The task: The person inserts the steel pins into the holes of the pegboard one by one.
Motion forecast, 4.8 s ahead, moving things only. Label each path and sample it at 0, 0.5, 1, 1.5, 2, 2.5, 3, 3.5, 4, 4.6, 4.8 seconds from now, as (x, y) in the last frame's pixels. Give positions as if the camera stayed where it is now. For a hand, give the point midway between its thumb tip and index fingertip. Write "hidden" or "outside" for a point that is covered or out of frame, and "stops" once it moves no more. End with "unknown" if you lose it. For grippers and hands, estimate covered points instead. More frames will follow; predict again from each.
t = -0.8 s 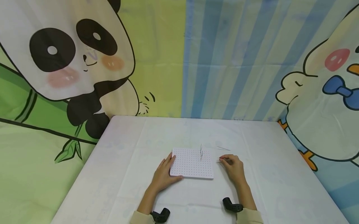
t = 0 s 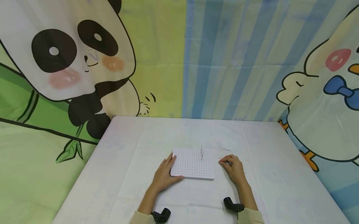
thin steel pin: (221, 162) (221, 162) (219, 159) (205, 161) (202, 160) stops
right hand: (219, 164) (219, 162) (217, 157) (206, 158) (202, 161) (201, 161) (203, 160) (215, 154) (221, 157) stops

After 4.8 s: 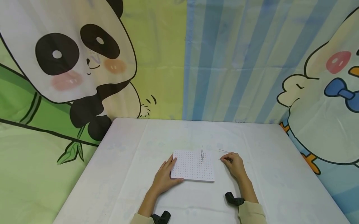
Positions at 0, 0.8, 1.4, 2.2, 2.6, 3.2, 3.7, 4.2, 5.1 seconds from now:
thin steel pin: (223, 159) (213, 164) (204, 164) stops
right hand: (221, 160) (213, 157) (204, 162) (202, 165) (203, 165) (218, 153) (222, 151) (221, 152) (223, 150)

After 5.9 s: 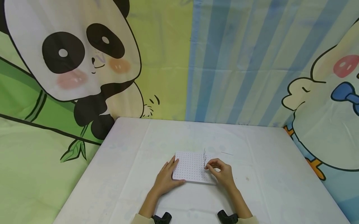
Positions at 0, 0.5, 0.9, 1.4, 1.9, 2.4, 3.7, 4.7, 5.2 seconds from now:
thin steel pin: (227, 153) (227, 153) (227, 153) (227, 153) (227, 153) hidden (225, 153) (224, 156) (210, 170)
right hand: (207, 166) (206, 168) (205, 169) (205, 170) (209, 165) (224, 150) (223, 153) (224, 151) (212, 162)

